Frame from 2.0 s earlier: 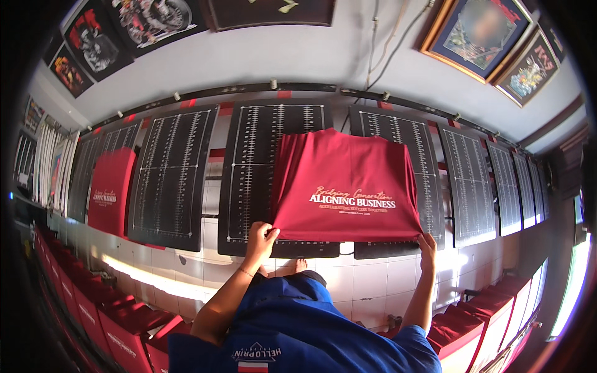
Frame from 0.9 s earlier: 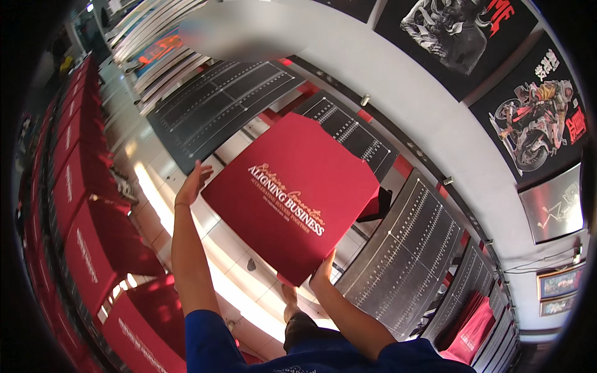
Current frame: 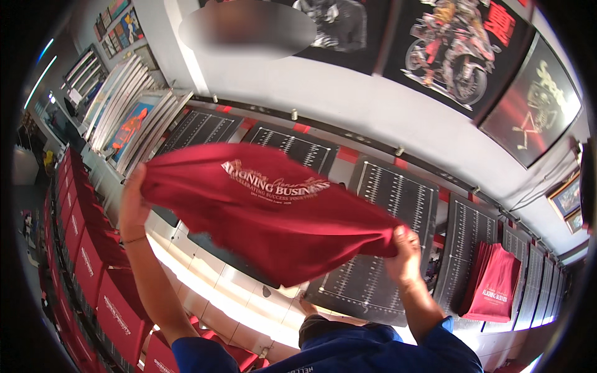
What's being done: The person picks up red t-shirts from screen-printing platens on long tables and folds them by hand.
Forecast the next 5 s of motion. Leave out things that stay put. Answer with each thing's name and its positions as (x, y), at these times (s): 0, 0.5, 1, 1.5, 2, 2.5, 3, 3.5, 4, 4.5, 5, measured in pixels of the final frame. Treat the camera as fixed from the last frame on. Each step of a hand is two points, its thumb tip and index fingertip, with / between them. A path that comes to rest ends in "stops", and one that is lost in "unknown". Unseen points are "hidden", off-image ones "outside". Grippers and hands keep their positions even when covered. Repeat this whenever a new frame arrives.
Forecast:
red printed t-shirt: (271, 207) (530, 301) (527, 282) (538, 281) (504, 287) (495, 285) (504, 288) (500, 287) (495, 285) (529, 280) (544, 300)
left hand: (138, 169)/(151, 164) (520, 343)/(524, 300) (538, 212)/(532, 213) (509, 284)/(502, 286) (452, 305)/(448, 306) (448, 307)/(445, 307) (477, 313)/(481, 307) (471, 311)/(473, 300) (471, 305)/(464, 300) (518, 270)/(519, 266) (559, 267)/(556, 262)
right hand: (400, 231)/(384, 229) (559, 292)/(560, 281) (562, 267)/(560, 263) (546, 298)/(544, 296) (512, 315)/(510, 317) (504, 317)/(502, 318) (501, 319)/(503, 315) (500, 320)/(507, 310) (501, 316)/(505, 309) (543, 295)/(543, 290) unknown

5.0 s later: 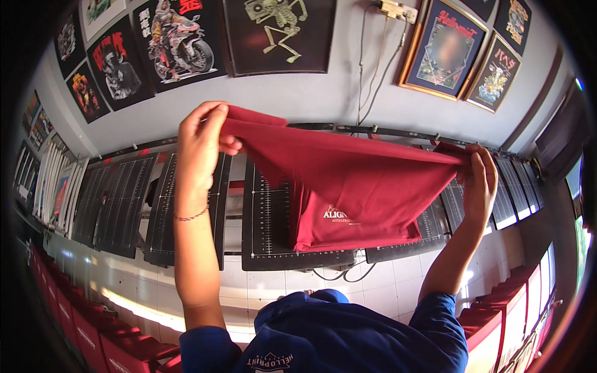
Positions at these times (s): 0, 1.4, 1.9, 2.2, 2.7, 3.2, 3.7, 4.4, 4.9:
red printed t-shirt: (354, 173) (204, 207) (188, 174) (156, 151) (404, 147) stops
left hand: (223, 108)/(230, 108) (157, 241)/(164, 243) (125, 185)/(126, 185) (98, 171)/(104, 168) (145, 260)/(147, 259) (87, 265)/(86, 261) (68, 254)/(68, 252) (45, 264)/(44, 260) (61, 306)/(62, 306)
right hand: (472, 156)/(466, 146) (253, 241)/(256, 218) (266, 145)/(267, 146) (269, 156)/(270, 156) (238, 223)/(241, 225) (96, 278)/(99, 275) (97, 288)/(99, 284) (82, 270)/(84, 270) (69, 265)/(71, 266)

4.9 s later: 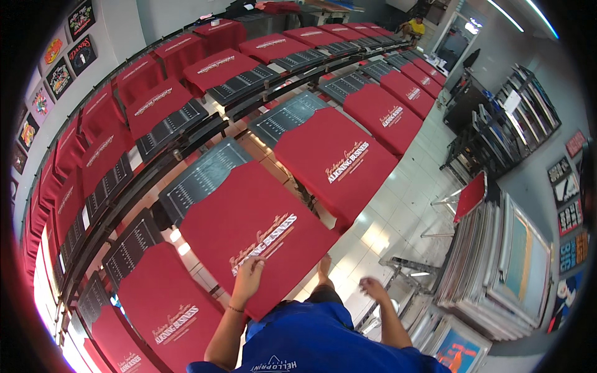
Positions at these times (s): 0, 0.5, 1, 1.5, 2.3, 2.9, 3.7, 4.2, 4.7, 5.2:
red printed t-shirt bunch: (336, 161) (324, 174) (338, 177) (301, 195) (232, 223) (260, 243) (255, 239) (216, 247) (149, 348) (91, 331)
left hand: (263, 263)/(265, 262) (317, 198)/(315, 204) (372, 225)/(364, 225) (152, 322)/(139, 270) (170, 335)/(153, 313) (269, 344)/(267, 341) (250, 316)/(262, 312) (160, 354)/(159, 346) unknown
right hand: (361, 281)/(360, 280) (383, 148)/(381, 154) (411, 156)/(405, 158) (447, 92)/(429, 77) (362, 160)/(349, 161) (364, 229)/(357, 229) (331, 218)/(321, 230) (374, 148)/(353, 139) (214, 235)/(193, 221) (103, 283)/(104, 259)

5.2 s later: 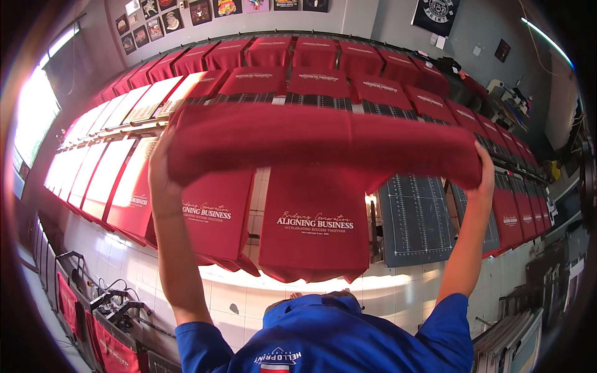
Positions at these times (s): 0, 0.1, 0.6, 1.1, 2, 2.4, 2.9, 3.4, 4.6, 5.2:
red printed t-shirt bunch: (326, 145) (321, 174) (313, 225) (312, 221) (279, 203) (180, 194) (152, 157) (169, 195) (206, 213) (94, 166)
left hand: (176, 129)/(190, 117) (175, 172)/(184, 156) (238, 288)/(241, 284) (252, 246)/(251, 240) (197, 198)/(207, 196) (107, 172)/(113, 167) (98, 125)/(103, 121) (116, 218)/(120, 212) (149, 247)/(156, 250) (69, 175)/(75, 159)
right hand: (477, 145)/(465, 139) (467, 175)/(455, 168) (393, 270)/(387, 269) (375, 257)/(382, 251) (440, 208)/(430, 204) (445, 218)/(447, 197) (267, 101)/(262, 101) (252, 233)/(254, 229) (262, 272)/(262, 269) (156, 218)/(177, 186)

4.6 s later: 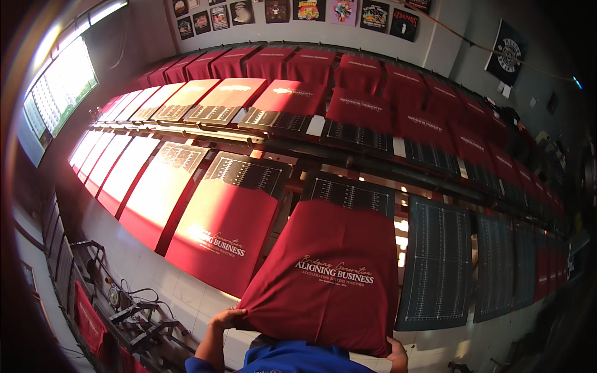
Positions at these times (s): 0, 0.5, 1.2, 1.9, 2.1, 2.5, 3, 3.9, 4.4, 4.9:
red printed t-shirt bunch: (331, 275) (215, 251) (138, 184) (206, 245) (219, 247) (230, 232) (209, 238) (102, 181) (90, 162) (146, 207)
left hand: (245, 308)/(252, 309) (120, 218)/(132, 189) (98, 154)/(104, 149) (152, 267)/(156, 264) (157, 276)/(160, 273) (182, 231)/(193, 235) (154, 253)/(157, 258) (85, 156)/(88, 154) (74, 155)/(78, 151) (113, 229)/(117, 225)
right hand: (387, 334)/(380, 329) (446, 356)/(475, 322) (234, 199)/(227, 187) (262, 322)/(267, 311) (275, 328)/(283, 321) (280, 267)/(282, 273) (260, 307)/(270, 302) (131, 196)/(145, 185) (108, 161)/(118, 155) (169, 271)/(176, 268)

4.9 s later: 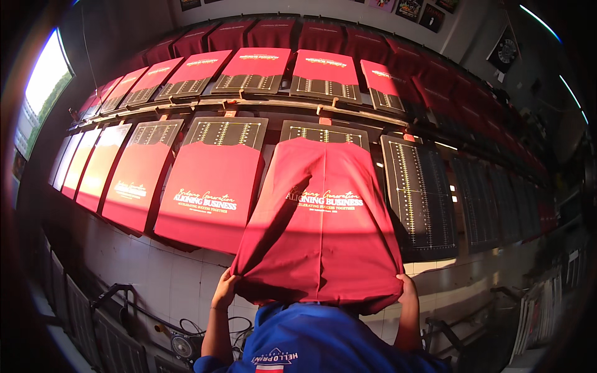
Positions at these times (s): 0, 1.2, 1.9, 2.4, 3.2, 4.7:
red printed t-shirt bunch: (322, 219) (318, 215) (154, 184) (123, 126) (206, 216) (87, 161)
left hand: (239, 277)/(242, 268) (241, 253)/(244, 258) (93, 154)/(98, 142) (78, 128)/(85, 118) (144, 258)/(145, 244) (60, 161)/(64, 150)
right hand: (398, 276)/(390, 271) (395, 263)/(389, 259) (392, 212)/(401, 190) (264, 82)/(251, 78) (284, 286)/(291, 281) (149, 215)/(153, 178)

